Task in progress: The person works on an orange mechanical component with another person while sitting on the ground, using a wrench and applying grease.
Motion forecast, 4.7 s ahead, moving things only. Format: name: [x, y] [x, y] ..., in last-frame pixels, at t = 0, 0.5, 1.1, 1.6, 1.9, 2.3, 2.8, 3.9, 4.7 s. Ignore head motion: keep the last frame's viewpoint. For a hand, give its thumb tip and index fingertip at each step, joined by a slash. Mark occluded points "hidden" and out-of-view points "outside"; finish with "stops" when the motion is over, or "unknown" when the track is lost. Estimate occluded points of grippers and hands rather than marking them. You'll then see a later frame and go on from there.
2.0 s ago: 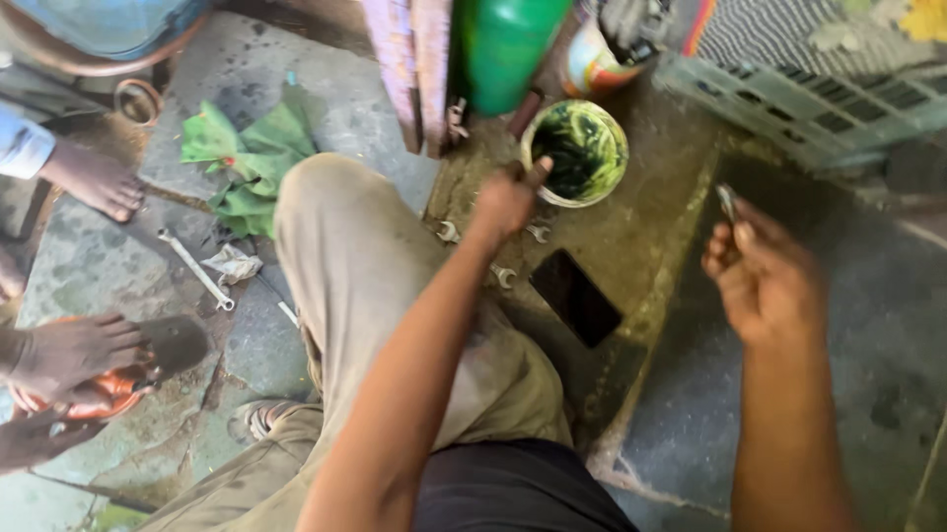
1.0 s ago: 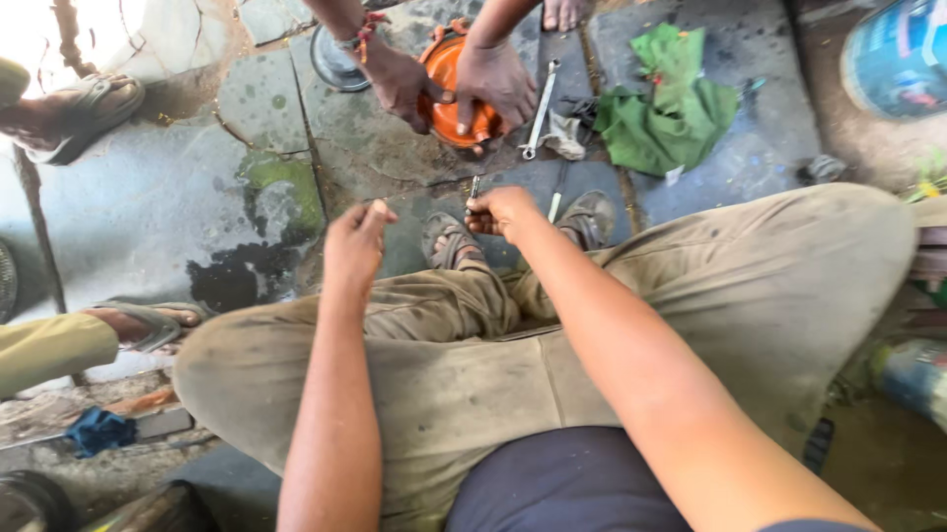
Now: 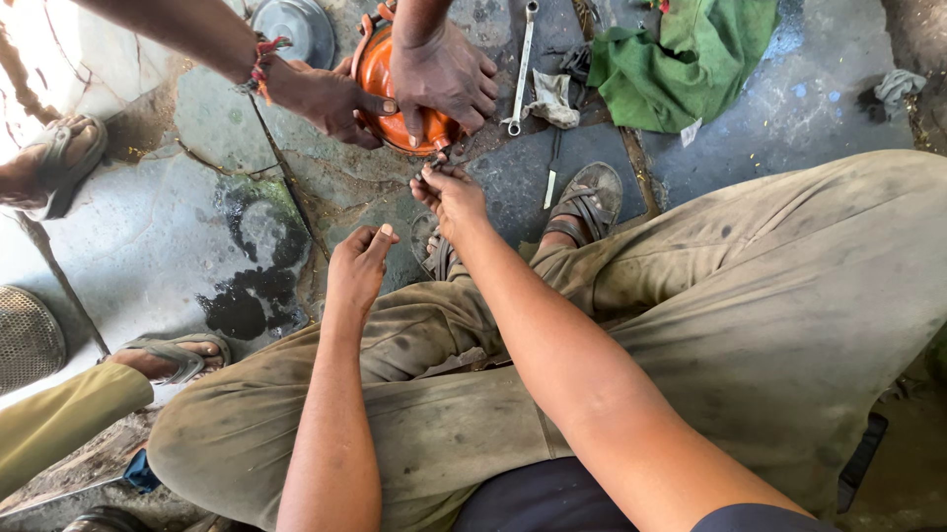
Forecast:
small metal bolt: [436, 160] [440, 159] [446, 164] [451, 169] [455, 172] [452, 175] [454, 177] [451, 174] [442, 172]
left hand: [388, 226]/[394, 246] [393, 228]/[397, 245] [438, 222]/[429, 198] [430, 203]/[429, 189] [423, 188]/[430, 186] [426, 190]/[432, 189] [427, 192]/[432, 191] [423, 193]/[428, 191] [419, 189]/[424, 189]
right hand: [427, 171]/[430, 169] [432, 164]/[442, 158] [447, 218]/[447, 198] [482, 186]/[482, 173] [470, 171]/[470, 161] [469, 171]/[471, 164] [470, 168]/[477, 163] [459, 168]/[463, 167] [447, 166]/[455, 155]

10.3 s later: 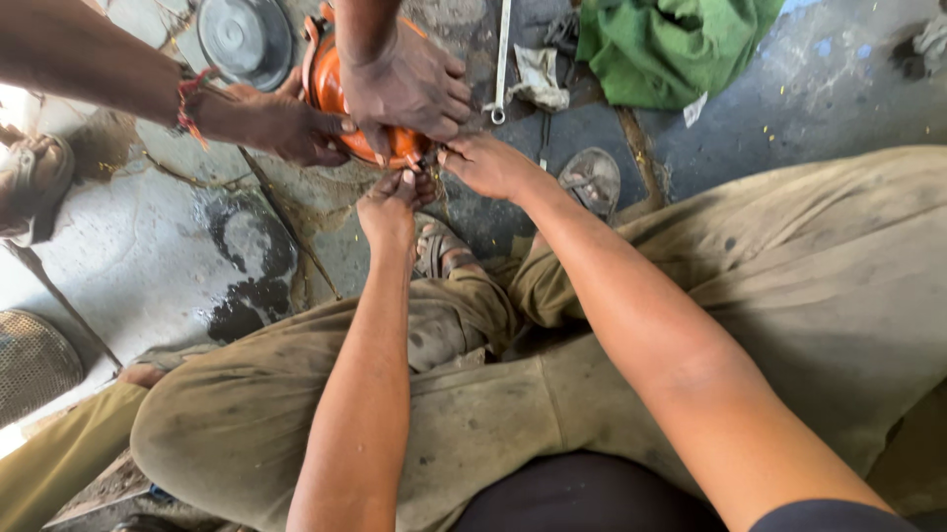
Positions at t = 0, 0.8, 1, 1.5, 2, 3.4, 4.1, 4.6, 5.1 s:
silver open-ended wrench: hidden hidden hidden hidden hidden outside outside outside [935, 228]
silver open-ended wrench: hidden hidden hidden hidden hidden [868, 247] [819, 218] [900, 229] [764, 208]
silver open-ended wrench: hidden hidden hidden hidden hidden outside [914, 280] [914, 280] hidden
left hand: [408, 171]/[416, 170] [407, 173]/[414, 175] [406, 173]/[413, 175] [369, 163]/[379, 155] [400, 160]/[338, 162] [416, 228]/[406, 223] [412, 243]/[413, 240] [391, 155]/[419, 142] [379, 177]/[417, 162]
right hand: [438, 154]/[441, 148] [436, 154]/[437, 146] [437, 153]/[436, 149] [456, 135]/[464, 121] [462, 108]/[482, 107] [809, 270]/[822, 265] [830, 247]/[839, 234] [891, 249]/[894, 255] outside

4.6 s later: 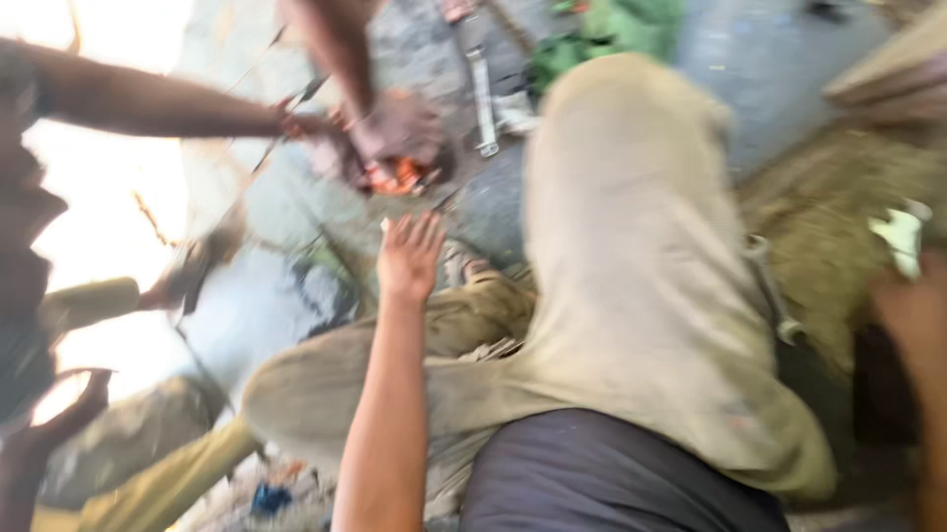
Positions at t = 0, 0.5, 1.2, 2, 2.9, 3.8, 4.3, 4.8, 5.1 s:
silver open-ended wrench: [906, 236] [710, 239] [302, 245] [374, 242] [365, 245] [348, 246] [355, 268] [356, 250] [365, 247]
silver open-ended wrench: [897, 241] [707, 234] [412, 224] [431, 258] [435, 272] [441, 274] stops
left hand: [384, 224]/[412, 211] [374, 241]/[411, 226] [413, 223]/[396, 195] [435, 256]/[440, 253] [431, 241]/[433, 242] stops
right hand: [886, 263]/[894, 268] outside/[943, 261] [432, 231]/[425, 230] [489, 244]/[491, 229] [469, 245]/[460, 221] [455, 237]/[453, 224] [453, 260]/[460, 257] [465, 244]/[463, 234] [462, 241]/[461, 230]

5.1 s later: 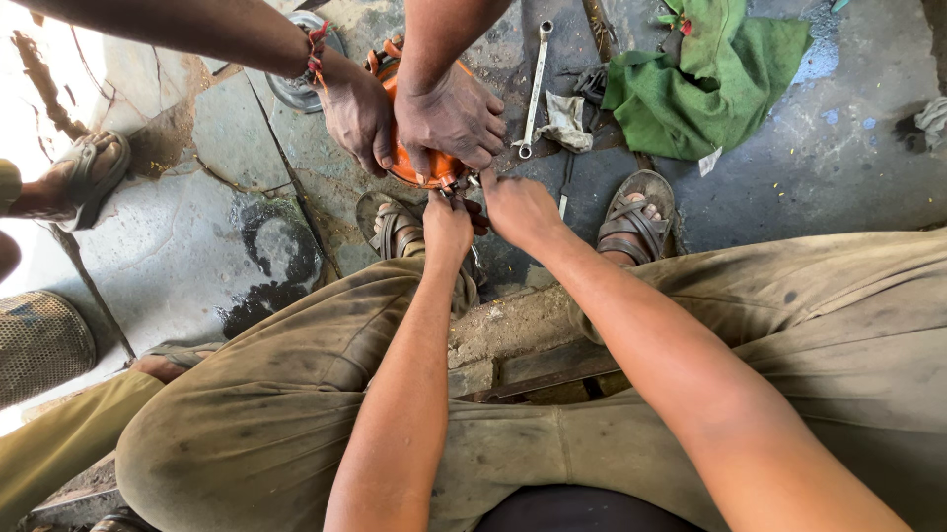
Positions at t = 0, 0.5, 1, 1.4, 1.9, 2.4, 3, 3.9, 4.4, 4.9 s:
silver open-ended wrench: [482, 188] [479, 186] [482, 198] [477, 212] [480, 194] [494, 213] [493, 215] [478, 195] [479, 188] [476, 197]
right hand: [496, 195]/[495, 181] [495, 198]/[495, 185] [495, 211]/[493, 192] [478, 212]/[489, 226] [496, 198]/[495, 189] [487, 211]/[492, 204] [486, 217]/[498, 219] [496, 203]/[493, 185] [496, 212]/[496, 202] [496, 208]/[493, 182]

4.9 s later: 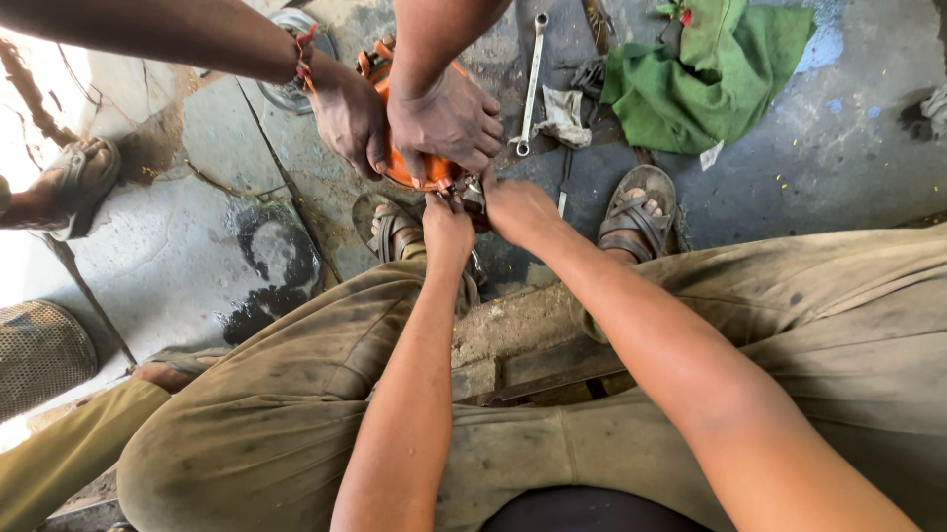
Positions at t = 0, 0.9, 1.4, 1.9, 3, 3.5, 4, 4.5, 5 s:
silver open-ended wrench: [481, 194] [485, 195] [508, 203] [573, 209] [605, 169] [604, 173] [594, 182] [530, 190] [578, 187]
silver open-ended wrench: [463, 232] [466, 227] [462, 243] [419, 256] [449, 225] [440, 235] [501, 230] [526, 263] [489, 236]
left hand: [456, 193]/[444, 192] [464, 200]/[447, 194] [458, 211]/[455, 199] [417, 222]/[405, 206] [409, 153]/[422, 129] [431, 197]/[446, 191] [478, 206]/[490, 201] [514, 251]/[523, 252] [486, 244]/[476, 198]
right hand: [501, 205]/[499, 178] [489, 204]/[496, 206] [526, 219]/[523, 213] [551, 201]/[573, 223] [587, 145]/[580, 164] [588, 174]/[587, 181] [591, 204]/[581, 200] [535, 214]/[530, 212] [579, 208]/[576, 211]

